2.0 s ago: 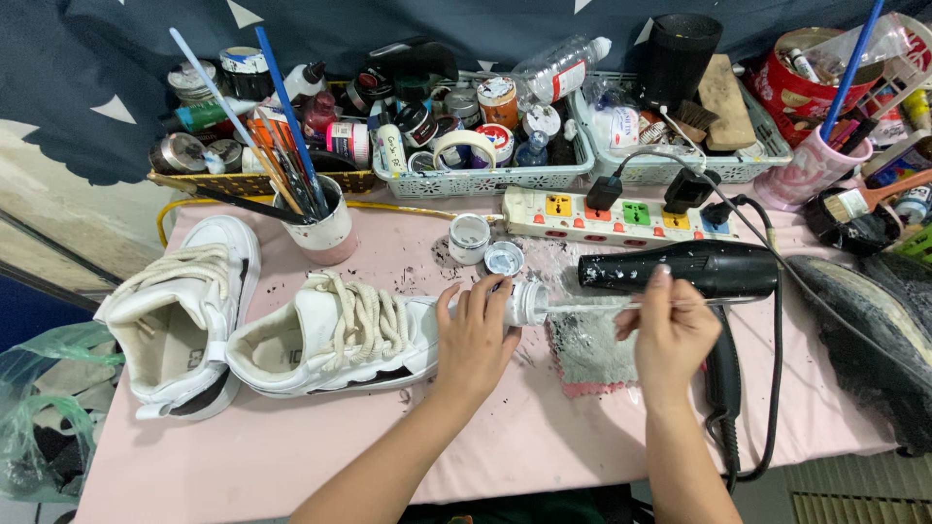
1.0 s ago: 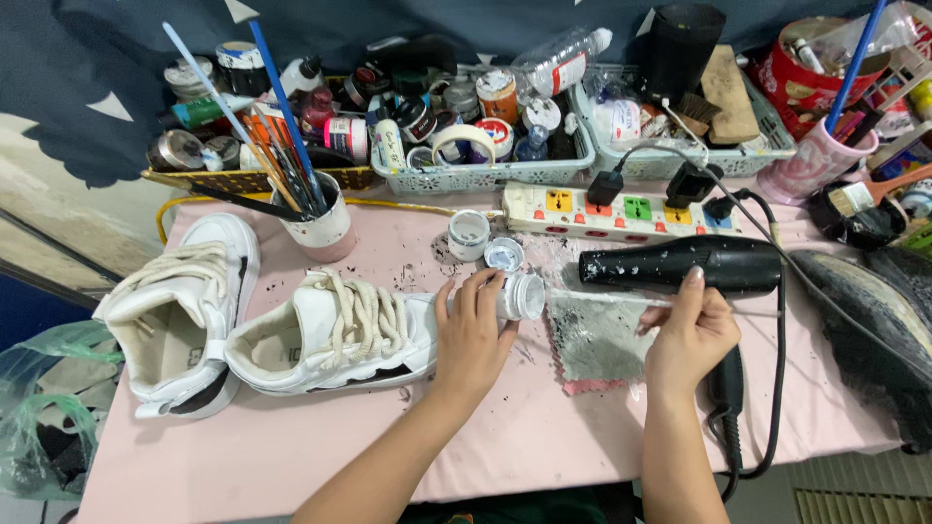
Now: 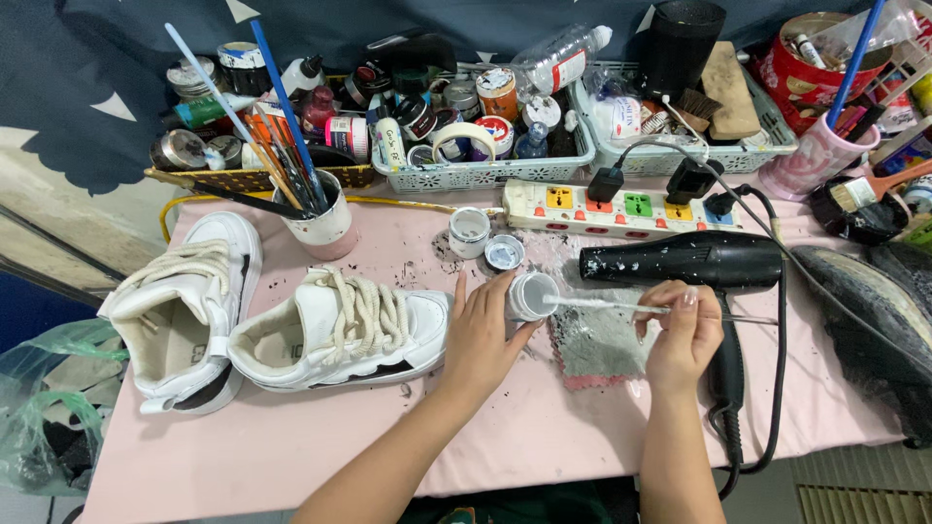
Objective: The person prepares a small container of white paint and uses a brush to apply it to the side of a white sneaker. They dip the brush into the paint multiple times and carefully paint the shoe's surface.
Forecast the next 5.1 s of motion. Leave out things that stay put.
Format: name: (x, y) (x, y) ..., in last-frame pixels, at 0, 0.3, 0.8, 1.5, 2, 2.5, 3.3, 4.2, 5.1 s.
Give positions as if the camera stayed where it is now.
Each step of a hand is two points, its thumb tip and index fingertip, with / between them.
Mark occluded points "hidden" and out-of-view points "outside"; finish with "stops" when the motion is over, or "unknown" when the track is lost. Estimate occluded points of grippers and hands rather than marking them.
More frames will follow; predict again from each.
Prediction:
small white paint jar: (530, 297) (531, 302) (534, 304) (553, 310) (530, 299) (522, 293) (524, 293) (530, 300) (539, 308)
thin white-coated paintbrush: (658, 310) (659, 317) (683, 310) (643, 327) (653, 323) (651, 324) (627, 335) (681, 333) (694, 313)
left hand: (537, 327)/(511, 275) (531, 327)/(511, 276) (535, 330)/(511, 282) (530, 329)/(540, 290) (521, 325)/(515, 278) (510, 318)/(509, 273) (522, 318)/(502, 274) (528, 327)/(508, 276) (533, 332)/(520, 283)
right hand: (691, 300)/(669, 305) (694, 302)/(673, 311) (713, 287)/(699, 317) (647, 292)/(642, 335) (669, 292)/(656, 331) (667, 304)/(656, 324) (628, 324)/(629, 335) (702, 311)/(694, 335) (715, 284)/(695, 319)

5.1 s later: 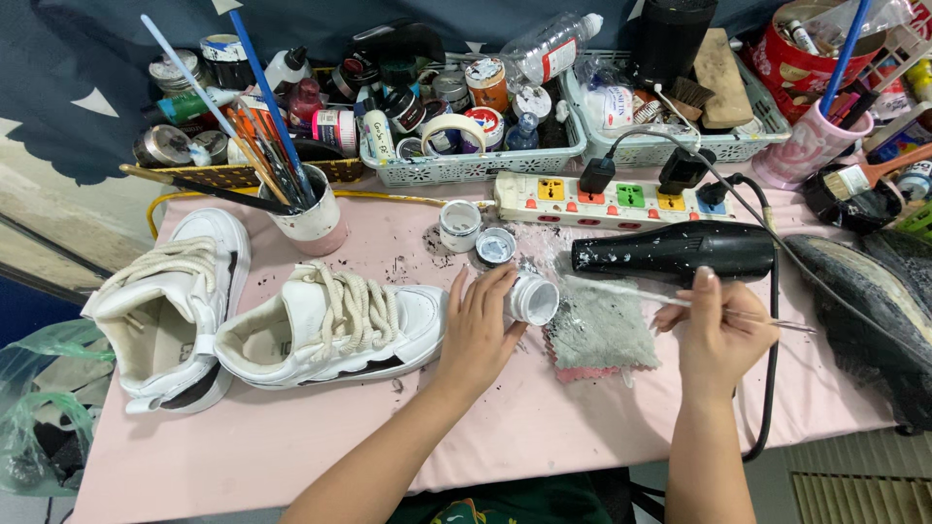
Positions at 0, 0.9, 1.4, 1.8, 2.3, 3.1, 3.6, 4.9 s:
thin white-coated paintbrush: (687, 303) (677, 334) (651, 321) (655, 306) (676, 300) (649, 307) (509, 405) (466, 431)
white sneaker with black trim: (332, 333) (332, 333) (332, 333) (332, 333) (324, 345) (359, 328) (347, 321) (351, 320)
left hand: (526, 324)/(512, 275) (531, 324)/(505, 273) (536, 332)/(488, 255) (373, 323)/(342, 282) (321, 368)/(295, 328) (333, 327)/(309, 306) (319, 347)/(299, 320) (314, 348)/(299, 325)
right hand: (708, 273)/(688, 309) (719, 312)/(688, 333) (702, 305)/(666, 316) (691, 311)/(669, 315) (712, 310)/(690, 309) (664, 311)/(660, 322) (512, 402)/(509, 394) (457, 417)/(466, 422)

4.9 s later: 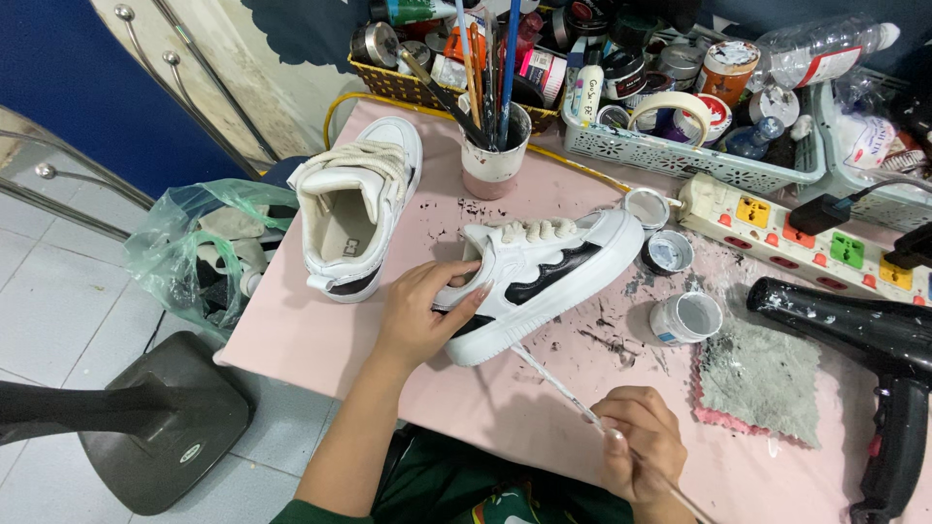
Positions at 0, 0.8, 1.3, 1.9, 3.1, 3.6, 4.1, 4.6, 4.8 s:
thin white-coated paintbrush: (606, 431) (619, 428) (606, 431) (601, 398) (621, 390) (655, 363) (596, 393) (569, 414) (635, 355)
right hand: (604, 414)/(604, 421) (605, 405)/(608, 408) (589, 401)/(599, 409) (591, 381)/(607, 392) (608, 366)/(612, 378) (619, 337)/(623, 349) (583, 371)/(594, 387) (567, 396)/(579, 406) (623, 339)/(622, 350)

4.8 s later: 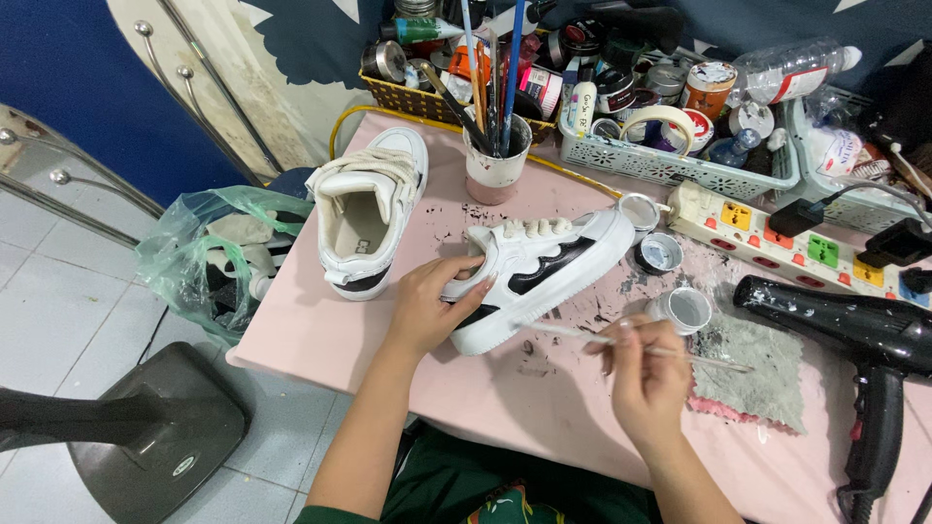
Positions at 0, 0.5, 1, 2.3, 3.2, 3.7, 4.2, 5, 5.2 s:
thin white-coated paintbrush: (635, 346) (631, 363) (602, 387) (648, 361) (594, 395) (610, 399) (602, 402) (656, 351) (616, 394)
right hand: (623, 332)/(623, 342) (615, 350)/(613, 354) (591, 364)/(598, 371) (626, 341)/(626, 349) (587, 373)/(596, 380) (589, 371)/(595, 378) (589, 370)/(596, 375) (649, 338)/(644, 349) (609, 364)/(619, 383)

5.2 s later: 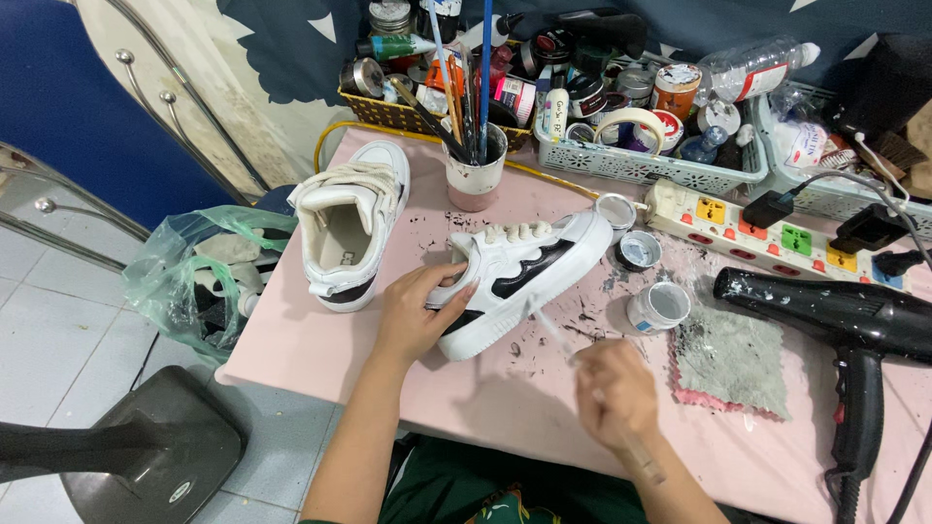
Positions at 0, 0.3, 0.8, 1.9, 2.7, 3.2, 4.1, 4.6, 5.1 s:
thin white-coated paintbrush: (596, 389) (616, 362) (598, 388) (597, 395) (580, 403) (575, 413) (647, 370) (615, 388) (613, 382)
right hand: (588, 361)/(598, 378) (606, 345)/(605, 359) (596, 374)/(598, 384) (589, 376)/(598, 391) (566, 380)/(571, 386) (560, 381)/(564, 392) (647, 359)/(645, 364) (592, 369)/(604, 371) (587, 365)/(605, 364)

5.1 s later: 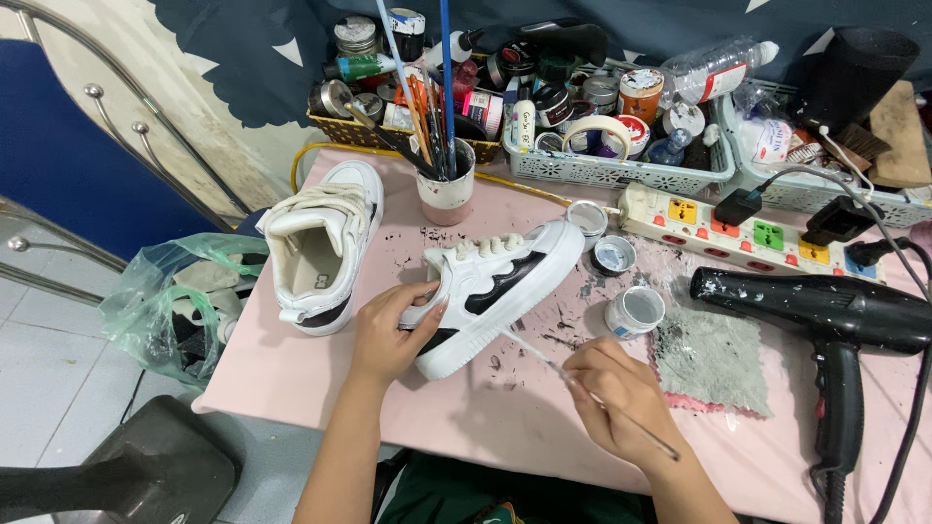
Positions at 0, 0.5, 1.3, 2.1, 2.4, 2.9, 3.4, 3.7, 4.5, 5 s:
thin white-coated paintbrush: (588, 393) (587, 391) (595, 391) (620, 344) (598, 358) (567, 390) (563, 412) (616, 371) (565, 405) (570, 393)
right hand: (563, 377)/(579, 375) (559, 380)/(575, 375) (563, 375)/(578, 371) (594, 331)/(597, 337) (572, 347)/(577, 353) (543, 376)/(551, 383) (535, 386)/(545, 390) (591, 345)/(598, 356) (546, 376)/(554, 383) (554, 366)/(566, 382)

